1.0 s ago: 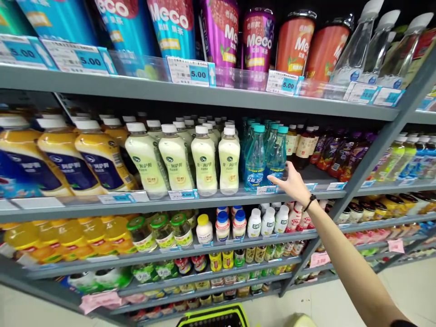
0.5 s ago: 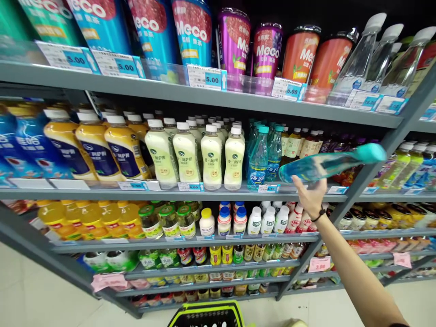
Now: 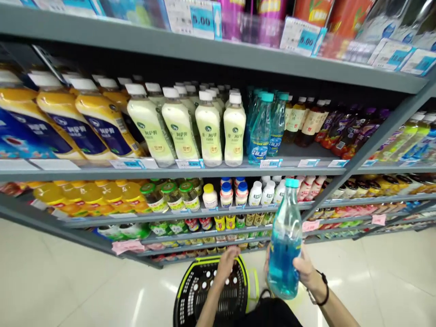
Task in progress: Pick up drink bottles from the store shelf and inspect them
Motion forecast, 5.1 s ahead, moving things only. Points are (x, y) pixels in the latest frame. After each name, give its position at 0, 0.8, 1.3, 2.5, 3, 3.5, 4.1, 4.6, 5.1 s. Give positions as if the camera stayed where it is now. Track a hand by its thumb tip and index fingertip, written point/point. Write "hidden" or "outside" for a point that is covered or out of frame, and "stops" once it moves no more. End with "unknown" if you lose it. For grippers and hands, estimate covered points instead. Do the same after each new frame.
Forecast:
teal-capped blue drink bottle: (285, 242) (234, 291) (217, 287) (197, 296) (185, 305) (180, 307) (210, 290) (240, 298) outside
left hand: (246, 247)/(250, 254) (226, 274)/(238, 250) (202, 286)/(217, 252) (165, 290)/(197, 262) (156, 284)/(189, 265) (151, 288)/(181, 276) (197, 289)/(215, 267) (233, 294)/(243, 274) (271, 285)/(281, 276)
right hand: (296, 259)/(276, 240) outside outside/(233, 314) outside/(227, 310) outside/(210, 318) outside/(202, 322) outside/(228, 281) outside/(251, 298) outside

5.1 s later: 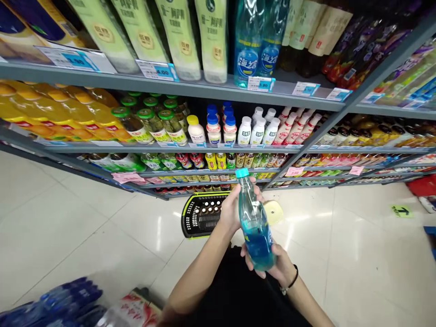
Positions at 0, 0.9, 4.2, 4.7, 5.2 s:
teal-capped blue drink bottle: (254, 223) (251, 248) hidden hidden hidden
teal-capped blue drink bottle: (272, 38) (272, 38) (272, 38) (283, 28) (320, 115)
left hand: (241, 183)/(253, 181) (247, 253)/(241, 252) unknown
right hand: (272, 245)/(246, 241) (257, 234)/(258, 245) (268, 57)/(279, 39) (270, 50)/(284, 36) (318, 130)/(306, 117)

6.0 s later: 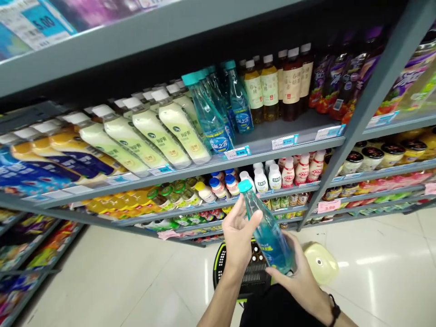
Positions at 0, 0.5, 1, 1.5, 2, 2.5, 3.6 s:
teal-capped blue drink bottle: (268, 231) (268, 243) (265, 234) (261, 241) (256, 239) (257, 239) (247, 245)
left hand: (262, 212)/(247, 192) (260, 231)/(253, 200) (272, 232)/(255, 204) (252, 229)/(254, 199) (248, 229)/(251, 203) (248, 230)/(251, 204) (234, 232)/(243, 212)
right hand: (268, 269)/(276, 232) (295, 276)/(265, 266) (269, 275)/(271, 238) (264, 301)/(277, 242) (263, 296)/(272, 239) (263, 295)/(273, 240) (256, 294)/(268, 243)

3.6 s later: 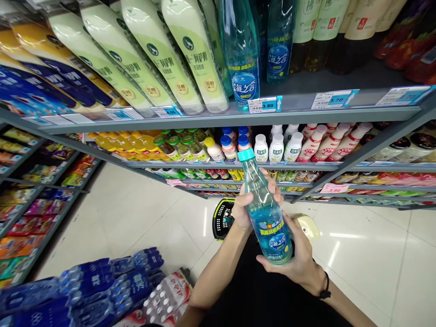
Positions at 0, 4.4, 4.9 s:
teal-capped blue drink bottle: (240, 53) (240, 53) (253, 35)
right hand: (261, 252)/(284, 213) (238, 81)/(259, 60) (216, 61)/(249, 39)

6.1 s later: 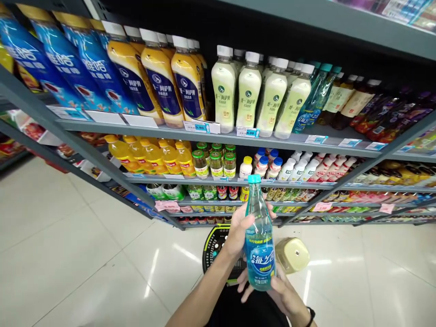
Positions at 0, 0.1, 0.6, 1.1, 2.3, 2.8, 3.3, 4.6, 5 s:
teal-capped blue drink bottle: (259, 236) (255, 238) (246, 238) (246, 238) (243, 244) (236, 245) (235, 243) (237, 247) (237, 247)
left hand: (254, 215)/(265, 198) (250, 217)/(263, 200) (238, 233)/(248, 210) (247, 254)/(246, 202) (244, 256)/(246, 218) (234, 221)/(241, 219) (233, 219)/(240, 218) (239, 227)/(243, 228) (239, 230)/(244, 226)
right hand: (274, 279)/(249, 267) (263, 287)/(246, 267) (248, 273)/(266, 253) (250, 267)/(272, 256) (240, 283)/(265, 270) (234, 296)/(249, 248) (233, 291)/(243, 249) (233, 296)/(246, 253) (234, 292)/(246, 253)

